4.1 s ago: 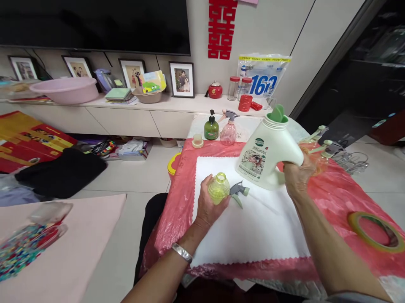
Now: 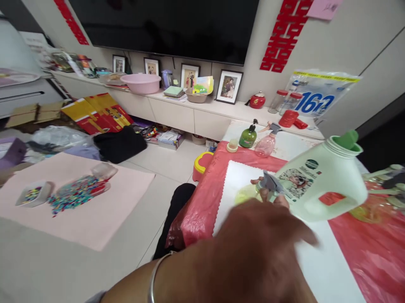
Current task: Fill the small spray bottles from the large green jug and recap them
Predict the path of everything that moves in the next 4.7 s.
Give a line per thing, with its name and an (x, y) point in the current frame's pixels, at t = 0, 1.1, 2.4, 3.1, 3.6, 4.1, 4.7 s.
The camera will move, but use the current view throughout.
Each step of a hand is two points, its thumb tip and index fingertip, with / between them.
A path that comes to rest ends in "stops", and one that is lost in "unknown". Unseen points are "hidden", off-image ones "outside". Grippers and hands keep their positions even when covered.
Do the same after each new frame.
grey spray head with green trigger: (271, 183) (261, 182) (264, 179) (263, 182) (264, 182) (264, 185) (262, 186)
left hand: (262, 239)/(274, 234) (259, 202)/(256, 185) (257, 203)/(253, 181) (254, 202)/(251, 183) (254, 202)/(250, 181) (254, 203)/(250, 180) (254, 202)/(246, 175)

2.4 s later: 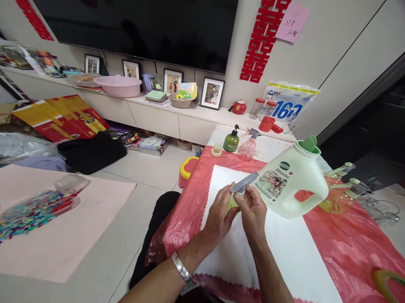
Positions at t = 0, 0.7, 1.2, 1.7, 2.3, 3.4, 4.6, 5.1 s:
yellow spray bottle: (232, 203) (231, 203) (233, 201) (234, 201) (232, 200) (229, 200) (300, 224) (365, 230)
grey spray head with green trigger: (244, 183) (243, 185) (245, 186) (245, 188) (243, 189) (238, 184) (351, 204) outside
left hand: (239, 206)/(235, 185) (236, 206)/(233, 187) (237, 206)/(232, 185) (237, 207)/(232, 184) (236, 206)/(228, 180) (240, 207)/(230, 187) (224, 218)/(221, 197) (223, 217)/(225, 199)
right hand: (235, 193)/(238, 188) (236, 195)/(238, 189) (239, 195)/(238, 189) (239, 195)/(236, 187) (238, 196)/(236, 188) (237, 194)/(249, 171) (328, 217)/(336, 203) (400, 214)/(400, 222)

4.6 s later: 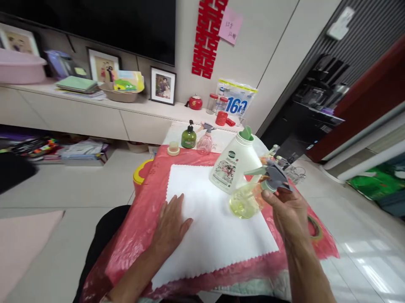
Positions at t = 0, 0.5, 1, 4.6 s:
yellow spray bottle: (245, 201) (287, 191) (281, 189) (281, 190)
grey spray head with green trigger: (274, 176) (306, 174) (296, 172) (298, 175)
pink spray bottle: (204, 143) (204, 143) (204, 143) (192, 203)
grey spray head with pink trigger: (208, 127) (208, 127) (208, 127) (194, 186)
left hand: (187, 217)/(182, 197) (186, 216)/(185, 198) (186, 217)/(186, 199) (203, 207)/(199, 189)
right hand: (261, 190)/(267, 177) (302, 175)/(303, 180) (294, 175)/(294, 178) unknown

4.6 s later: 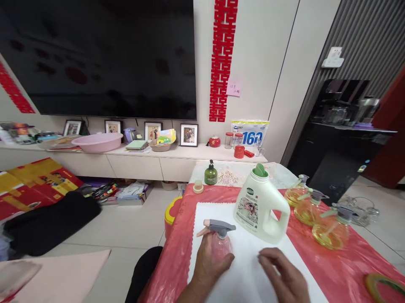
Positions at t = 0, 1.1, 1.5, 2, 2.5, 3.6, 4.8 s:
grey spray head with pink trigger: (219, 227) (218, 228) (221, 229) (223, 230) (224, 232) (230, 224) (214, 221)
left hand: (230, 253)/(225, 230) (235, 258)/(227, 236) (234, 261)/(221, 232) unknown

